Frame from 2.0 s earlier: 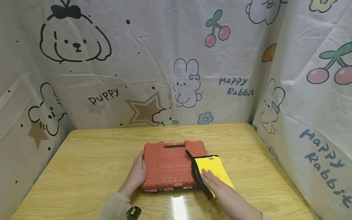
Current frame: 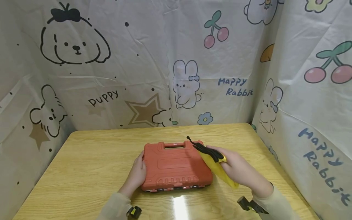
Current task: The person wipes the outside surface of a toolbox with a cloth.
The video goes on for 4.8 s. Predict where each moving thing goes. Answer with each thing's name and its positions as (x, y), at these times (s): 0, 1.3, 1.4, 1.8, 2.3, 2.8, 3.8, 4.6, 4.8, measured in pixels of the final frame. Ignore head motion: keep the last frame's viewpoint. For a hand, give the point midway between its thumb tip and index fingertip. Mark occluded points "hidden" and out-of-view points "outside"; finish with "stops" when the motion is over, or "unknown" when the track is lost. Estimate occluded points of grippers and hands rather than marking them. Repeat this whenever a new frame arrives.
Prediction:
yellow cloth with black trim: (216, 164) (175, 127) (171, 126) (158, 134) (153, 140) (153, 139) (161, 138) (167, 138) (170, 138)
right hand: (209, 152) (174, 118) (170, 120) (157, 128) (148, 141) (148, 142) (159, 143) (167, 143) (169, 143)

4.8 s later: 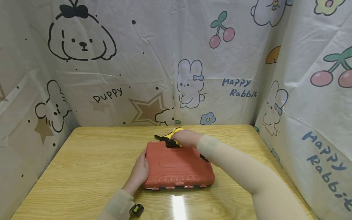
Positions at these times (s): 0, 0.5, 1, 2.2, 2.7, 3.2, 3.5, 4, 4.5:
yellow cloth with black trim: (172, 137) (176, 137) (182, 136) (194, 136) (201, 136) (207, 140) (211, 145) (213, 148) (216, 155)
right hand: (171, 141) (178, 141) (182, 139) (192, 137) (196, 138) (199, 139) (202, 139) (203, 142) (206, 150)

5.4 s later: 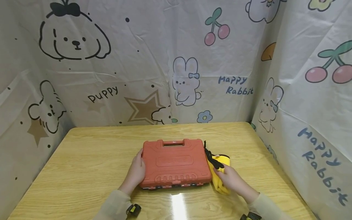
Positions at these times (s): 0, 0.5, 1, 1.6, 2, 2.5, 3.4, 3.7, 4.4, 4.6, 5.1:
yellow cloth with black trim: (219, 172) (221, 179) (223, 187) (222, 195) (219, 197) (211, 198) (188, 199) (180, 199) (164, 199) (162, 199) (157, 200)
right hand: (208, 165) (209, 174) (211, 181) (209, 189) (205, 192) (195, 191) (176, 196) (169, 197) (154, 198) (152, 198) (148, 199)

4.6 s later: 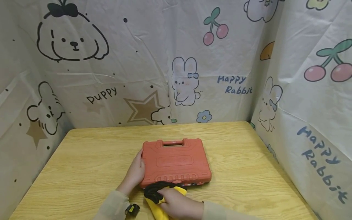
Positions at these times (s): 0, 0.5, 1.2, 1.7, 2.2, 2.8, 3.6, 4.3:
yellow cloth with black trim: (162, 200) (157, 201) (157, 201) (164, 200) (170, 195) (172, 187) (174, 178) (171, 177)
left hand: (139, 151) (140, 151) (140, 151) (140, 151) (150, 147) (171, 185) (163, 170) (159, 161)
right hand: (153, 199) (148, 199) (149, 203) (155, 195) (164, 185) (170, 179) (177, 161) (175, 156)

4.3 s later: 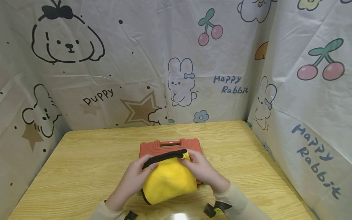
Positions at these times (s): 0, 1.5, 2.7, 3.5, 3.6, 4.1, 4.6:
yellow cloth with black trim: (168, 177) (164, 178) (138, 160) (107, 150) (107, 148) (130, 144) (129, 152)
left hand: (156, 161) (154, 158) (127, 145) (102, 138) (104, 137) (127, 138) (135, 142)
right hand: (172, 156) (172, 158) (194, 139) unknown

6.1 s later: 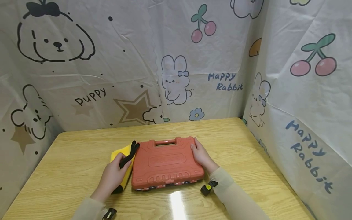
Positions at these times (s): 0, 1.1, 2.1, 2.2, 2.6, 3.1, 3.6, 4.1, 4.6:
yellow cloth with black trim: (122, 167) (118, 183) (116, 192) (115, 192) (112, 194) (112, 183) (130, 167) (156, 166) (164, 164)
left hand: (127, 159) (127, 179) (124, 189) (124, 189) (120, 185) (115, 168) (125, 156) (147, 154) (154, 152)

